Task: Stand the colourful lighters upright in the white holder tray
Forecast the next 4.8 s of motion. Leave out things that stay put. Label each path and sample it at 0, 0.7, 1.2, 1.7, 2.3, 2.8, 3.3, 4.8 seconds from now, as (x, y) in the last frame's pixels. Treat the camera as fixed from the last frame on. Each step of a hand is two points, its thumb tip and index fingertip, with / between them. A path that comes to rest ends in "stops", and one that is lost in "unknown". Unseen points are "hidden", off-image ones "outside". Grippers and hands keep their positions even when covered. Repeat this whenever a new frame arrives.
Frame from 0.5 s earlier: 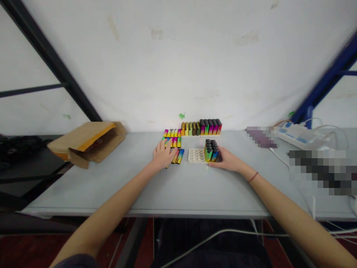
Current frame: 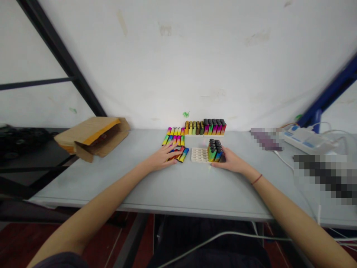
bunch of rainbow lighters: (178, 154) (172, 156) (174, 154) (175, 155) (174, 154) (173, 154) stops
left hand: (178, 161)/(182, 154) (177, 164)/(177, 154) (179, 160)/(175, 145) (185, 164)/(187, 152) (177, 162)/(177, 145) (181, 162)/(184, 149) (180, 160)/(183, 150) (211, 153)/(211, 142)

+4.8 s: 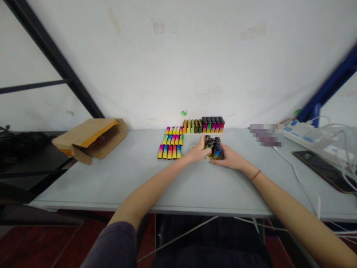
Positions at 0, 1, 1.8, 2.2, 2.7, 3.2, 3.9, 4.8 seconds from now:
white holder tray: (207, 158) (206, 158) (204, 154) (203, 156) (203, 160) (206, 160) (196, 151) (196, 149)
bunch of green-yellow lighters: (209, 144) (207, 145) (185, 133) (177, 129) (174, 132) (175, 133) (176, 129) (176, 129)

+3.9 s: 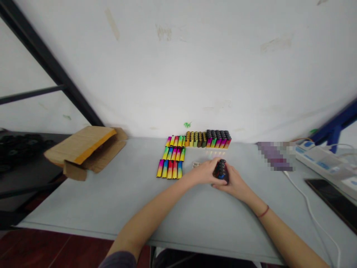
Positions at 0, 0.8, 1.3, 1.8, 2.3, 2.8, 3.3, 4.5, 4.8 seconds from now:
white holder tray: (198, 165) (199, 165) (211, 175) (206, 171) (206, 171) (206, 171) (218, 169) (249, 161) (252, 161)
bunch of blue and red lighters: (221, 170) (220, 167) (216, 160) (168, 143) (176, 148) (173, 152) (176, 153) stops
left hand: (227, 186)/(225, 162) (224, 177)/(220, 157) (221, 165)/(216, 151) (175, 142)/(171, 137) (180, 147)/(173, 143) (180, 148)/(171, 142) (181, 148)/(174, 139) (215, 147)/(216, 140) (222, 151)/(218, 139)
right hand: (213, 185)/(217, 160) (211, 182)/(217, 156) (211, 181)/(216, 156) (211, 181)/(215, 156) (211, 182)/(215, 156) (211, 181)/(214, 157) (224, 178)/(221, 167) (254, 168)/(254, 164) (257, 168)/(258, 165)

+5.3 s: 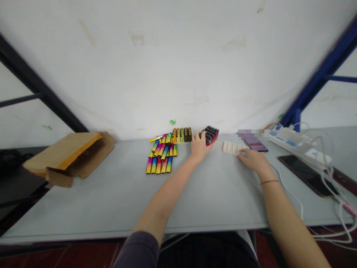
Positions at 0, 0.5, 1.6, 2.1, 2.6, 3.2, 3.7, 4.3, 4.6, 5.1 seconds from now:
white holder tray: (234, 149) (230, 146) (202, 138) stops
white holder tray with lighters: (208, 138) (209, 154) (200, 167) stops
bunch of red-gold lighters: hidden hidden (188, 165) (185, 163) (183, 158) (164, 148) (142, 154) (154, 148) (162, 138) (161, 139)
left hand: (211, 144)/(205, 132) (207, 163)/(206, 150) (192, 178)/(193, 158) (188, 173)/(189, 157) (188, 162)/(186, 157) (167, 141)/(164, 142) (151, 152)/(148, 150) (156, 147)/(150, 142) (164, 137)/(161, 134) (166, 135)/(161, 136)
right hand: (239, 154)/(240, 152) (235, 151)/(239, 146) (213, 145)/(211, 143) (207, 184)/(201, 160) stops

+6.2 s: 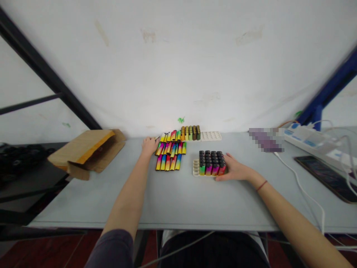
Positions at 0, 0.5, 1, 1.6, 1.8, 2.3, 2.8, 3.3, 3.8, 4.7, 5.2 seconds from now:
white holder tray with lighters: (209, 165) (209, 165) (209, 165) (209, 165) (209, 165) (209, 165) (208, 165) (209, 166) (210, 165) (216, 162) (219, 163)
single gold rainbow lighter: (155, 139) (147, 141) (165, 136) (164, 137) stops
bunch of green-gold lighters: (202, 163) (202, 163) (202, 163) (202, 163) (202, 163) (202, 163) (201, 161) (198, 160) (197, 159) (188, 152) (176, 156)
left hand: (157, 140)/(154, 140) (151, 140)/(148, 143) (169, 134)/(165, 139) (168, 140)/(164, 141) (172, 138)/(168, 142) (181, 144)/(179, 142) (206, 170)/(204, 150) (205, 165)/(203, 154) (203, 162)/(200, 155) (190, 145)/(185, 147) (180, 140)/(180, 148)
right hand: (214, 181)/(208, 159) (214, 181)/(208, 159) (214, 181)/(208, 159) (214, 181)/(208, 158) (214, 181)/(208, 159) (214, 181)/(207, 158) (214, 180)/(208, 158) (214, 180)/(208, 159) (214, 179)/(208, 159) (222, 175)/(217, 154) (172, 164)/(174, 147)

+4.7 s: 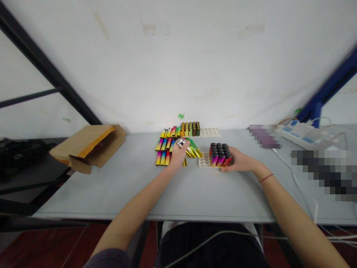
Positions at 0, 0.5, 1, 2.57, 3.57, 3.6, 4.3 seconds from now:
bunch of green-gold lighters: (188, 148) (177, 151) (171, 154) (169, 159) stops
left hand: (190, 141)/(185, 143) (180, 136)/(180, 144) (165, 140)/(166, 142) (166, 156)/(164, 145) (222, 166)/(220, 147) (221, 165)/(219, 146) (216, 162)/(215, 148)
right hand: (221, 171)/(217, 151) (172, 159)/(174, 143) unknown

